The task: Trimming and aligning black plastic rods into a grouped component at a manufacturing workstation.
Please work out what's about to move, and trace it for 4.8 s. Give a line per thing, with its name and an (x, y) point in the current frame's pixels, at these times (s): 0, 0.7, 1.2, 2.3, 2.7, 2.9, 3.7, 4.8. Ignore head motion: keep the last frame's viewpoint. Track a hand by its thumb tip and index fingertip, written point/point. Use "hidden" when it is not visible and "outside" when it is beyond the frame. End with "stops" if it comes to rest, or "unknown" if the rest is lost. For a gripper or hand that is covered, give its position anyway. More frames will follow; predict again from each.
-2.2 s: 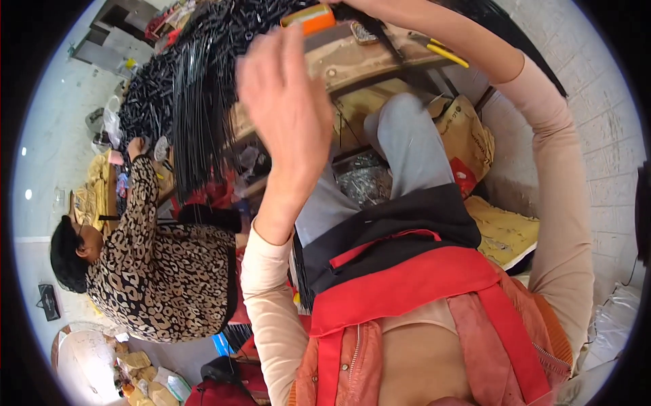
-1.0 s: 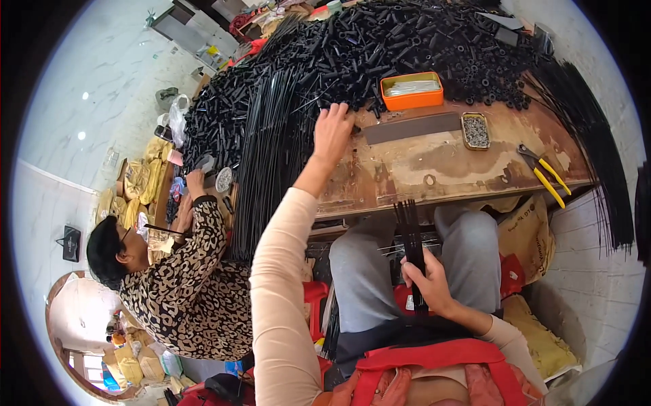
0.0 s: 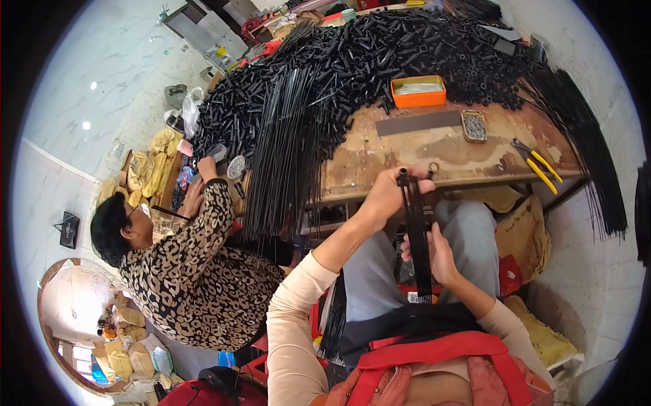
bundle of black rods threaded with wire: (419, 244) (427, 317) (428, 314) (428, 308) (427, 291) (420, 274) (406, 254) (426, 265)
black plastic runner sleeve: (404, 178) (354, 244) (366, 257) (369, 253) (370, 238) (362, 222) (348, 213) (384, 226)
small black plastic tube: hidden (367, 224) (380, 238) (388, 236) (388, 220) (381, 203) (369, 189) (393, 202)
left hand: (432, 186)/(429, 181) (368, 226)/(371, 222) (375, 241)/(381, 233) (384, 242)/(385, 233) (383, 226)/(386, 217) (376, 210)/(376, 196) (372, 202)/(371, 190) (392, 213)/(402, 205)
right hand: (430, 227)/(408, 239) (409, 284)/(407, 282) (412, 283)/(412, 281) (413, 276)/(414, 275) (410, 255)/(410, 258) (404, 240)/(404, 243) (388, 224)/(390, 226) (411, 225)/(406, 225)

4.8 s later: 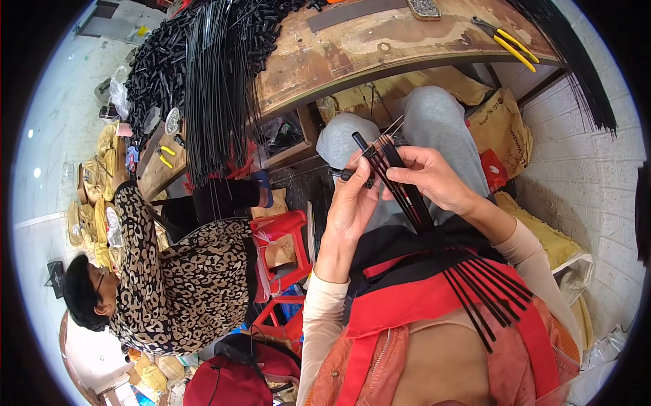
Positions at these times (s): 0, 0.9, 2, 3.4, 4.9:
bundle of black rods threaded with wire: (421, 221) (417, 212) (384, 201) (403, 215) (372, 170)
black plastic runner sleeve: (353, 177) (356, 128) (316, 110) (327, 126) (314, 110)
small black plastic tube: (360, 141) (341, 110) (302, 94) (308, 106) (289, 84)
left hand: (361, 159)/(372, 142) (357, 124)/(369, 110) (314, 110)/(311, 95) (331, 143)/(315, 107) (328, 141)/(324, 111)
right hand: (391, 169)/(384, 169) (387, 165)/(375, 160) (349, 146)/(339, 142) (364, 160)/(345, 155) (361, 155)/(357, 151)

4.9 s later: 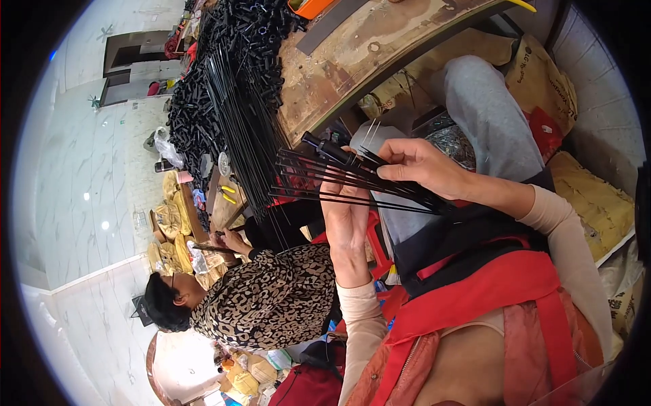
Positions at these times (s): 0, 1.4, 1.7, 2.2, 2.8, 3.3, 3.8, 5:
bundle of black rods threaded with wire: (392, 186) (405, 195) (397, 190) (397, 191) (384, 200) (383, 199) (375, 186) (383, 181)
black plastic runner sleeve: (336, 153) (344, 168) (342, 165) (338, 166) (341, 170) (339, 166) (335, 146) (342, 142)
small black plastic tube: (311, 140) (314, 157) (315, 155) (311, 154) (316, 158) (314, 154) (311, 132) (321, 126)
left hand: (351, 175)/(344, 150) (362, 187)/(354, 157) (360, 186)/(347, 153) (352, 181)/(345, 156) (351, 185)/(354, 160) (347, 182)/(353, 156) (365, 170)/(349, 160) (368, 164)/(356, 154)

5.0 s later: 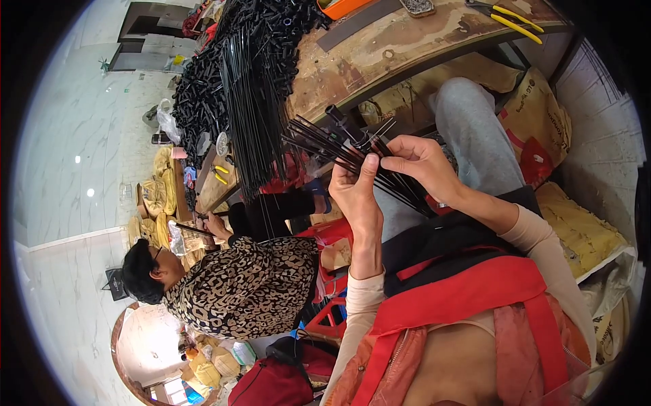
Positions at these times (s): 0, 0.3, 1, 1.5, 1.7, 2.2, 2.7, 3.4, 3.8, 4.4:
bundle of black rods threaded with wire: (384, 175) (385, 174) (379, 179) (382, 181) (381, 184) (378, 187) (381, 185) (376, 180) (376, 184) (383, 189)
black plastic runner sleeve: (351, 131) (352, 132) (344, 137) (352, 140) (353, 147) (350, 147) (343, 141) (338, 138) (339, 141) (341, 144)
small black plastic tube: (334, 113) (334, 114) (326, 122) (335, 123) (334, 129) (333, 130) (321, 124) stops
left hand: (373, 156)/(363, 145) (373, 157)/(362, 147) (372, 156)/(358, 148) (381, 165)/(367, 153) (383, 170)/(368, 154) (383, 171)/(372, 155) (370, 161)/(359, 152) (363, 158)/(355, 151) (367, 162)/(361, 152) (375, 156)/(370, 152)
right hand: (384, 162)/(380, 159) (384, 162)/(381, 159) (380, 169)/(379, 166) (362, 136)/(343, 111) (350, 150)/(323, 131) (349, 157)/(327, 133) (385, 179)/(389, 169) (380, 170)/(382, 167) stops

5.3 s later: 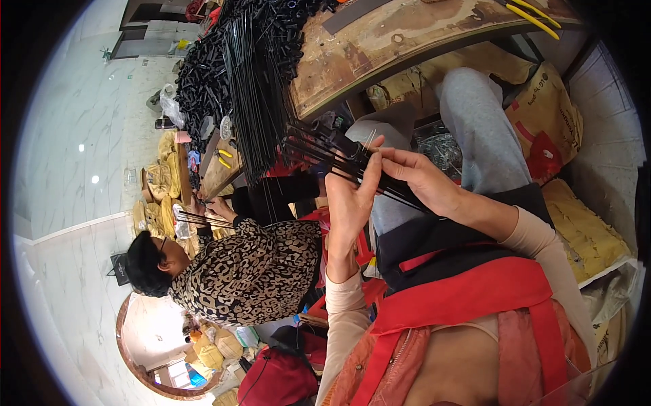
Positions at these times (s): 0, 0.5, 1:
bundle of black rods threaded with wire: (384, 183) (393, 181) (409, 170)
black plastic runner sleeve: (348, 146) (357, 153) (381, 154)
left hand: (376, 156)/(379, 148) (385, 157)/(395, 155) (401, 150)/(409, 146)
right hand: (385, 161)/(364, 159) (394, 167)/(373, 160) (411, 168)/(396, 161)

